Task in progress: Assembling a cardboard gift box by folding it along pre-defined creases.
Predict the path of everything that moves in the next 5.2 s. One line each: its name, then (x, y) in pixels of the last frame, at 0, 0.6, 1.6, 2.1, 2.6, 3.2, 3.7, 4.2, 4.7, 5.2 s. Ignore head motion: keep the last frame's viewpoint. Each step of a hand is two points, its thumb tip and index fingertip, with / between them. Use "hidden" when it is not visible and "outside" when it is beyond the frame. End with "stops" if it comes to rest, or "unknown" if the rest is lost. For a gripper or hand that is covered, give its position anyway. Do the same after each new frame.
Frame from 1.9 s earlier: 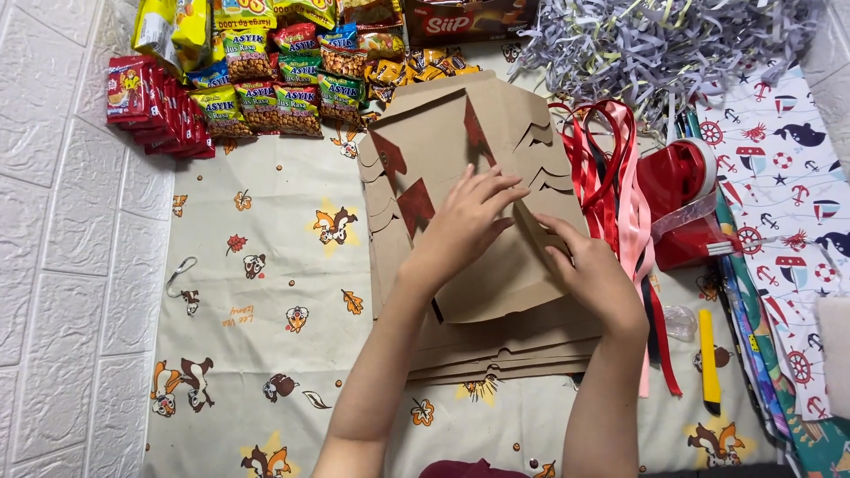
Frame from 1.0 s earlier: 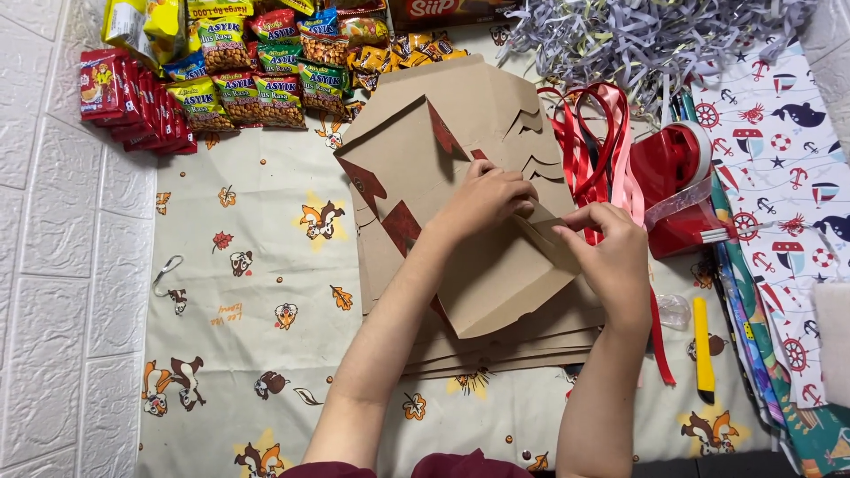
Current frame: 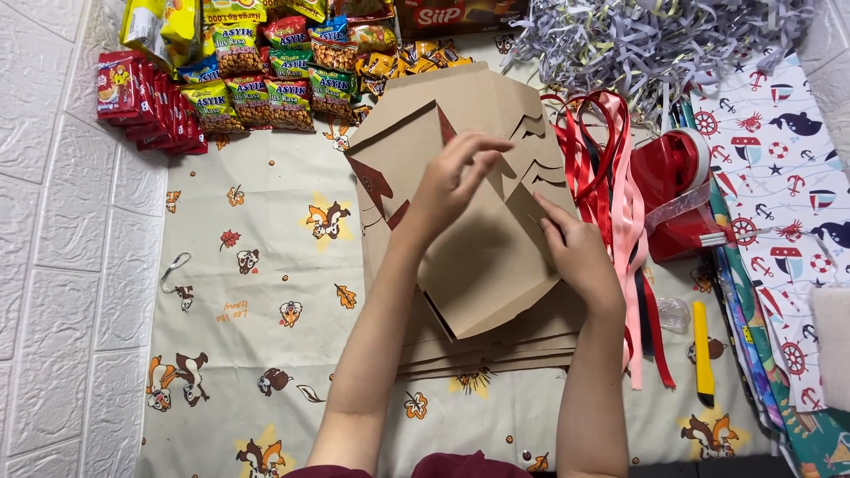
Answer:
brown cardboard gift box with red outside: (454, 219) (467, 183) (457, 184) (457, 185) (457, 186) (457, 186) (453, 192) (462, 192) (479, 196) (479, 198)
left hand: (497, 158)/(511, 149) (380, 216)/(388, 183) (413, 232)/(405, 192) (408, 231)/(402, 192) (408, 230)/(402, 193) (413, 231)/(401, 193) (401, 223)/(388, 201) (404, 240)/(403, 240) (411, 244)/(410, 242) (405, 244)/(403, 245)
right hand: (551, 227)/(537, 198) (566, 215)/(560, 185) (536, 218)/(531, 183) (542, 213)/(535, 181) (542, 213)/(536, 180) (530, 225)/(522, 191) (515, 196)/(503, 170) (431, 165)/(425, 158) (431, 205)/(429, 191) (429, 220)/(429, 204)

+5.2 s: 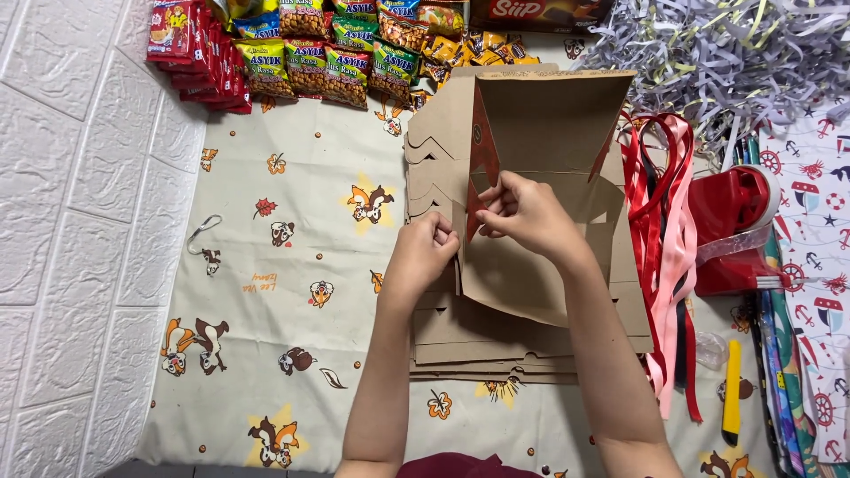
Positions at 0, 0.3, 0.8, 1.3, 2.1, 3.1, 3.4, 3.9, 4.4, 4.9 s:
brown cardboard gift box with red outside: (541, 203) (539, 206) (545, 208) (542, 212) (545, 210) (543, 207) (542, 201) (541, 204) (542, 227) (550, 213)
left hand: (453, 240)/(450, 240) (455, 241)/(452, 240) (456, 241)/(455, 240) (457, 238)/(458, 239) (463, 238)/(463, 239) (461, 233)/(464, 243) (458, 234)/(462, 239) (457, 235)/(460, 239) (455, 232)/(461, 238) (467, 217)/(459, 207)
right hand: (486, 219)/(486, 202) (478, 222)/(480, 206) (480, 227)/(484, 226) (494, 226)/(479, 232) (501, 239)/(480, 228) (495, 231)/(475, 221) (476, 235)/(476, 218) (482, 231)/(489, 225) (479, 252)/(479, 252) (534, 249)/(520, 241)

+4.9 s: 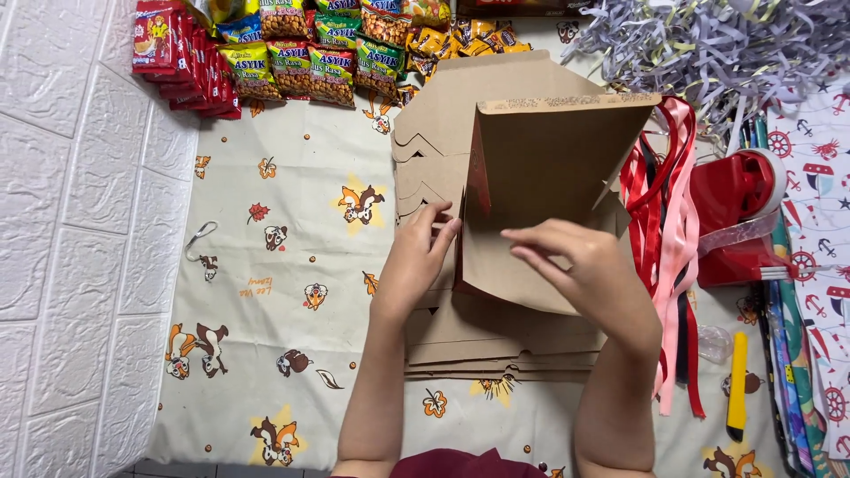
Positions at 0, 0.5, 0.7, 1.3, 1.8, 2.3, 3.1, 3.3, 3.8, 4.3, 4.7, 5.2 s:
brown cardboard gift box with red outside: (541, 212) (548, 211) (541, 205) (518, 199) (517, 185) (509, 184) (512, 166) (510, 164) (511, 165) (506, 164) (509, 167) (518, 172)
left hand: (455, 218)/(450, 206) (488, 198)/(479, 159) (492, 201)/(483, 167) (459, 195)/(447, 175) (465, 185)/(430, 158) (568, 196)/(618, 172) (557, 145)/(569, 147) (538, 156)/(564, 154) (576, 180)/(572, 178) (584, 178)/(575, 170) (582, 192)/(576, 184) (556, 208)/(602, 186)
right hand: (521, 252)/(507, 243) (526, 147)/(531, 67) (492, 106)/(519, 97) (635, 34)/(634, 5) (598, 210)/(605, 185) (603, 233)/(602, 210) (611, 254)/(602, 240) (617, 247)/(606, 236) (599, 238)/(589, 226) stops

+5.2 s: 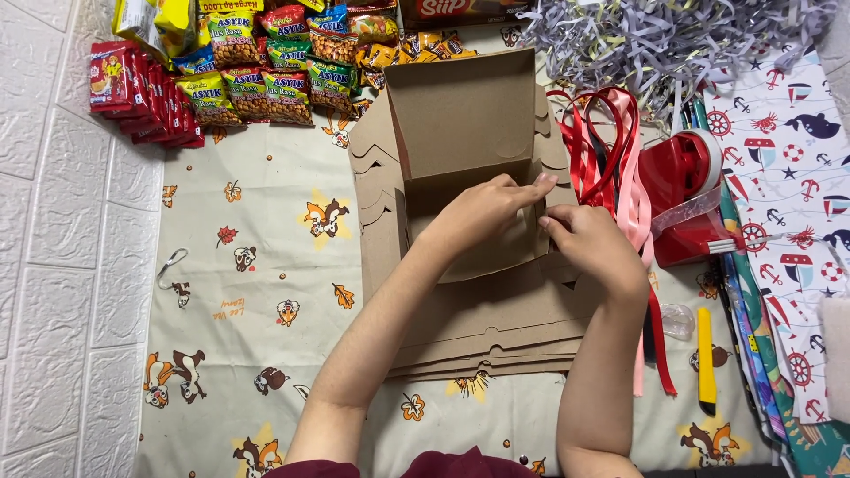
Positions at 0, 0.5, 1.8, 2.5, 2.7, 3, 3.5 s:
left hand: (509, 207)/(547, 181) (497, 225)/(517, 201) (388, 196)/(365, 160) (426, 186)/(404, 136) (414, 152)/(371, 118) (390, 124)/(374, 123) (348, 144)/(343, 155)
right hand: (552, 226)/(543, 223) (540, 220)/(534, 209) (530, 182)/(544, 139) (491, 175)/(503, 125) (511, 139)/(535, 100) (536, 127)/(550, 110) (555, 135)/(587, 122)

